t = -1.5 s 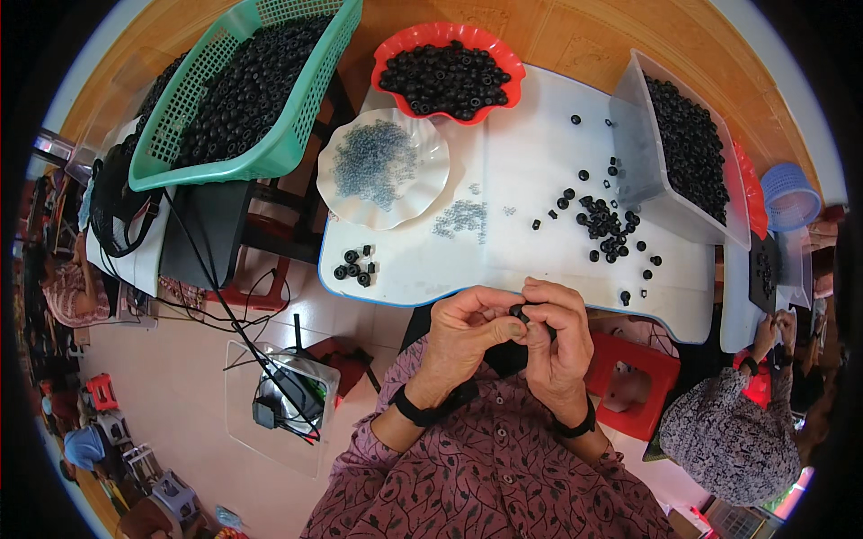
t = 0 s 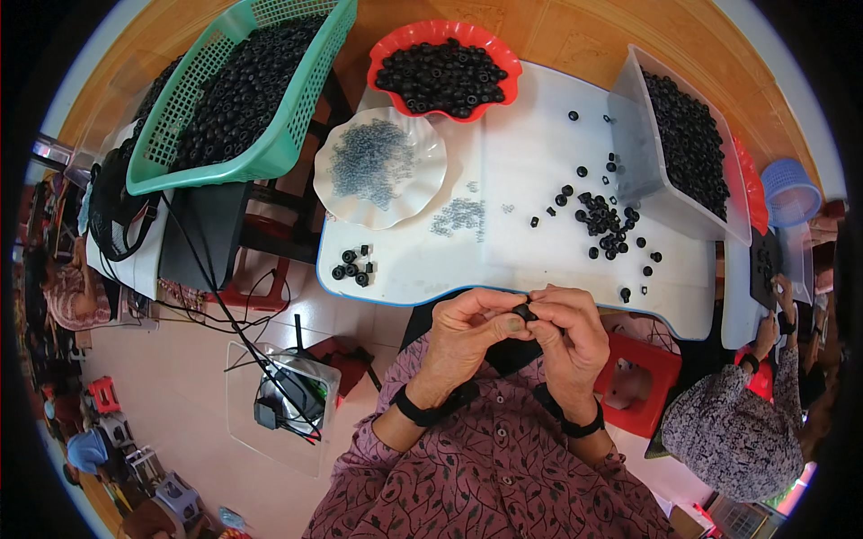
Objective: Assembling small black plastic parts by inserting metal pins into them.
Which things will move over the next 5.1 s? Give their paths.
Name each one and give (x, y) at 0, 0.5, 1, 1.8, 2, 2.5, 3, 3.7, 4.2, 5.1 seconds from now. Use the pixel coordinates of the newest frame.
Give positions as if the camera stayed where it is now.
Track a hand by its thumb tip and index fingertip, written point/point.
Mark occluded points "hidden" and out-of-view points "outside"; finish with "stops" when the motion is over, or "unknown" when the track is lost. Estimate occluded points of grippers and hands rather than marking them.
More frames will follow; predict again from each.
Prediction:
small black plastic part: (523, 313) (519, 309) (512, 306) (502, 310) (498, 308) hidden hidden (532, 335) (532, 348) hidden
left hand: (515, 320)/(519, 301) (518, 320)/(520, 297) (514, 315)/(516, 297) (495, 314)/(506, 297) (489, 320)/(500, 298) (483, 313)/(499, 295) (501, 332)/(512, 304) (513, 338)/(532, 313) (521, 357)/(536, 328) (503, 329)/(517, 319)
right hand: (530, 320)/(538, 308) (525, 321)/(533, 309) (526, 324)/(528, 305) (473, 331)/(504, 274) (469, 330)/(499, 274) (507, 329)/(502, 308) (519, 339)/(520, 322) (551, 348)/(562, 332) (524, 372)/(552, 319) (523, 345)/(520, 327)

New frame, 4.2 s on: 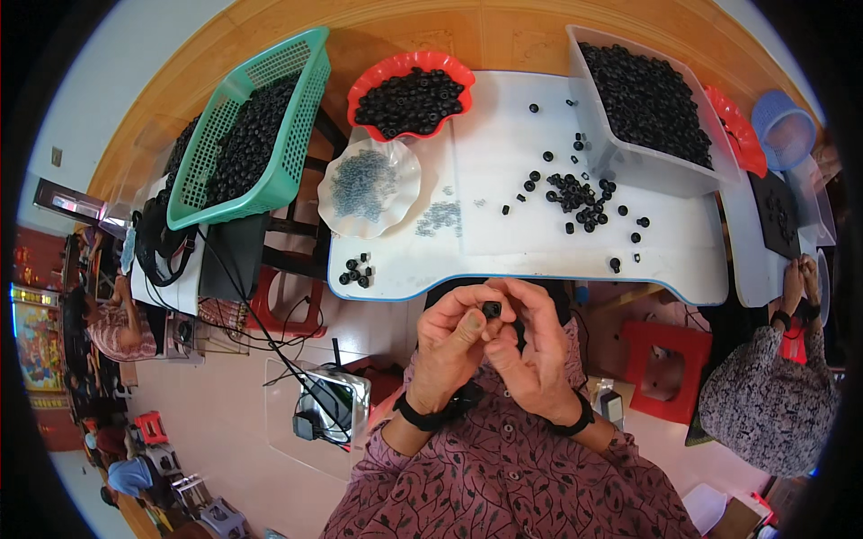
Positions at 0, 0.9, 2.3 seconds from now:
small black plastic part: (491, 310) hidden (439, 262)
left hand: (476, 316)/(497, 294) (475, 303)/(489, 294) (431, 259)/(444, 249)
right hand: (489, 335)/(510, 284) (491, 313)/(484, 296) (529, 277)/(531, 267)

